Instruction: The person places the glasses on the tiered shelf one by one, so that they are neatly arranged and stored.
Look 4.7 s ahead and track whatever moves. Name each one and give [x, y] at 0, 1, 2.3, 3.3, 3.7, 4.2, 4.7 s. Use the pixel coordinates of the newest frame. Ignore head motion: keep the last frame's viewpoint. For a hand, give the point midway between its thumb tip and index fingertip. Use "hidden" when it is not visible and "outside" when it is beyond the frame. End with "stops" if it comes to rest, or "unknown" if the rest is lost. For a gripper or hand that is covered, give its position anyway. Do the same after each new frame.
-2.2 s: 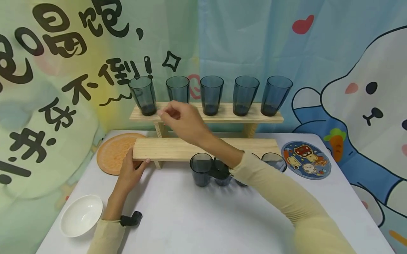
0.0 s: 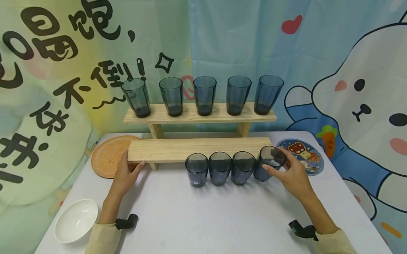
blue-gray glass tumbler: [269, 163] [269, 135] stops
blue-gray glass tumbler: [242, 168] [242, 168] [242, 168] [242, 168] [243, 168] [247, 154] [243, 139]
right hand: [273, 154] [274, 126] [278, 130] [246, 161] [247, 160] [251, 146] [245, 130]

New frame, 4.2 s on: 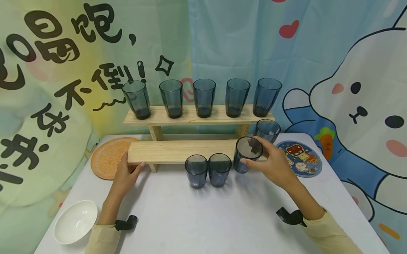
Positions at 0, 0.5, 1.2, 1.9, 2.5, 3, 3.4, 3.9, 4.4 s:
blue-gray glass tumbler: [246, 155] [241, 140] [234, 137] stops
blue-gray glass tumbler: [219, 170] [219, 170] [219, 170] [219, 170] [219, 170] [219, 170] [219, 169] [221, 165] [220, 144]
right hand: [250, 147] [244, 132] [239, 127] [241, 127] [233, 147] [224, 161] [224, 162] [225, 157] [225, 138]

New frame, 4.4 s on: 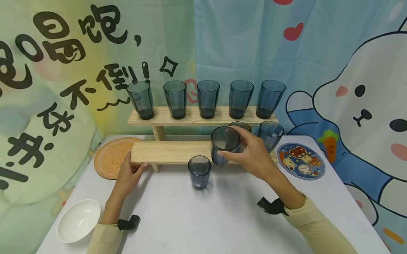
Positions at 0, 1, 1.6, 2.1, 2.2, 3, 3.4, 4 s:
blue-gray glass tumbler: [224, 145] [202, 137] [199, 137] stops
blue-gray glass tumbler: [200, 172] [200, 172] [200, 172] [200, 172] [200, 172] [200, 172] [199, 172] [179, 163]
right hand: [228, 139] [207, 128] [203, 128] [203, 129] [203, 129] [205, 164] [204, 165] [186, 158]

